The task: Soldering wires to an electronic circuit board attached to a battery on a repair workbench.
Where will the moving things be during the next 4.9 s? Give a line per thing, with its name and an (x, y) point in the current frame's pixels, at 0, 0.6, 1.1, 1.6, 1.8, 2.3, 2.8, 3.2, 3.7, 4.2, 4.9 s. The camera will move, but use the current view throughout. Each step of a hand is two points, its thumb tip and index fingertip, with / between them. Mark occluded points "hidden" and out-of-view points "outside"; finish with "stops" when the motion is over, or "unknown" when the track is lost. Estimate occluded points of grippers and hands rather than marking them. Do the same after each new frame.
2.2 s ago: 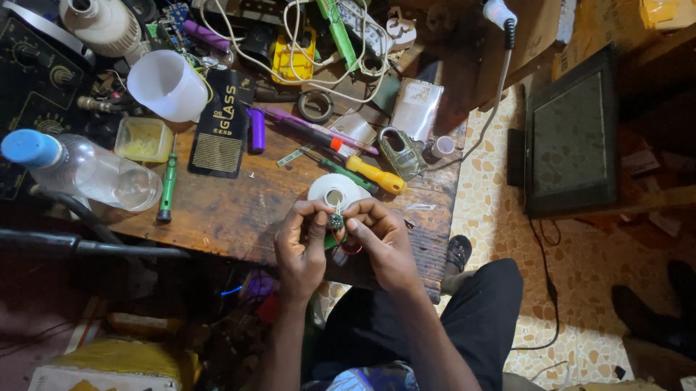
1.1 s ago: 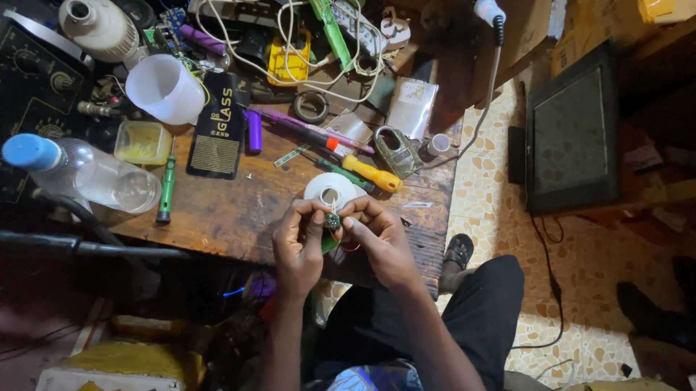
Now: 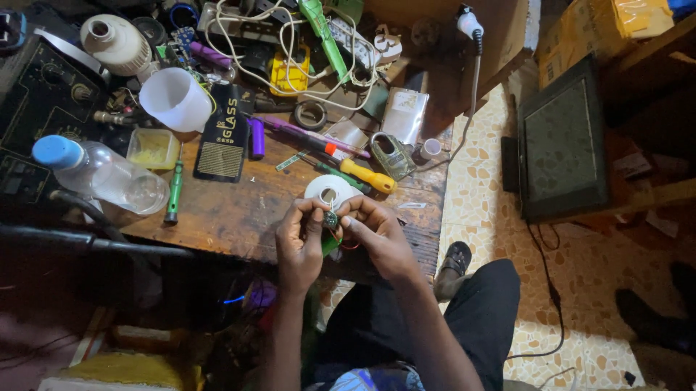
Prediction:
small green circuit board: (331, 218) (331, 219) (330, 220) (328, 220) (327, 216) (320, 206) (322, 205) (324, 205) (328, 204) (320, 202) (325, 208)
green cylindrical battery with wires: (329, 244) (331, 249) (331, 250) (331, 250) (331, 248) (327, 250) (327, 251) (329, 250) (329, 247) (334, 246) (345, 244)
left hand: (310, 207)/(322, 213) (313, 208)/(323, 213) (315, 206)/(326, 212) (313, 207)/(325, 211) (316, 210)/(328, 210) (312, 204)/(321, 207) (318, 207)/(324, 202) (323, 208)/(326, 199) (327, 212)/(326, 199) (326, 218)/(315, 195) (344, 236)/(343, 230)
right hand: (343, 220)/(337, 213) (343, 219)/(336, 214) (341, 218)/(334, 213) (339, 219)/(333, 212) (336, 216)/(331, 209) (325, 208)/(326, 202) (329, 207)/(330, 205) (332, 209)/(335, 207) (334, 211)/(334, 207) (346, 220)/(346, 214) (361, 241)/(366, 231)

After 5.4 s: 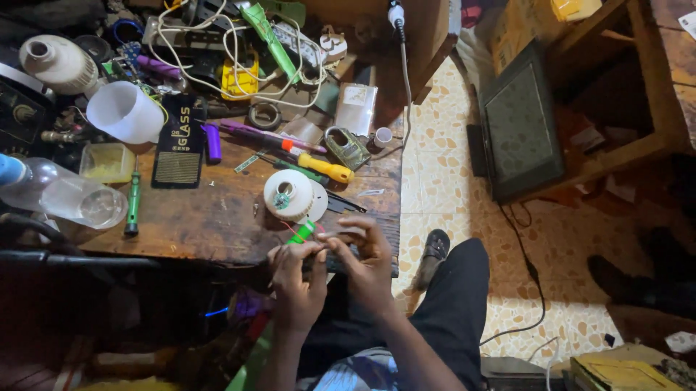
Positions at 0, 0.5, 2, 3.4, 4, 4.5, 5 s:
soldering iron with white handle: (396, 14) (396, 14) (390, 286) stops
green cylindrical battery with wires: (301, 234) (303, 233) (281, 222) stops
left hand: (321, 253)/(319, 252) (329, 243)/(329, 243) (312, 237)/(309, 231) stops
right hand: (331, 240)/(341, 225) (366, 45)/(426, 0) (378, 283)/(385, 273) stops

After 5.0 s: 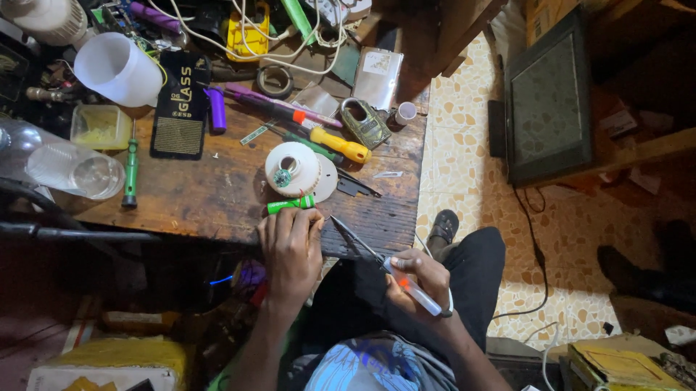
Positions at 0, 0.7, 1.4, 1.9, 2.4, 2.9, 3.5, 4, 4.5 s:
soldering iron with white handle: (401, 280) (405, 281) (404, 278) (415, 284) (401, 291) (408, 286) (401, 294) (397, 292) (396, 291)
left hand: (322, 222)/(319, 220) (322, 221)/(319, 220) (326, 226)/(318, 225) (324, 226)/(321, 228) (325, 224)/(320, 224) (323, 225)/(319, 236) stops
right hand: (388, 277)/(395, 266) (393, 277)/(403, 268) (393, 273)/(398, 263) (405, 278)/(410, 267) (390, 287)/(394, 274) (398, 282)/(402, 268) (389, 289)/(395, 278) (385, 289)/(391, 276) (382, 288)/(390, 277)

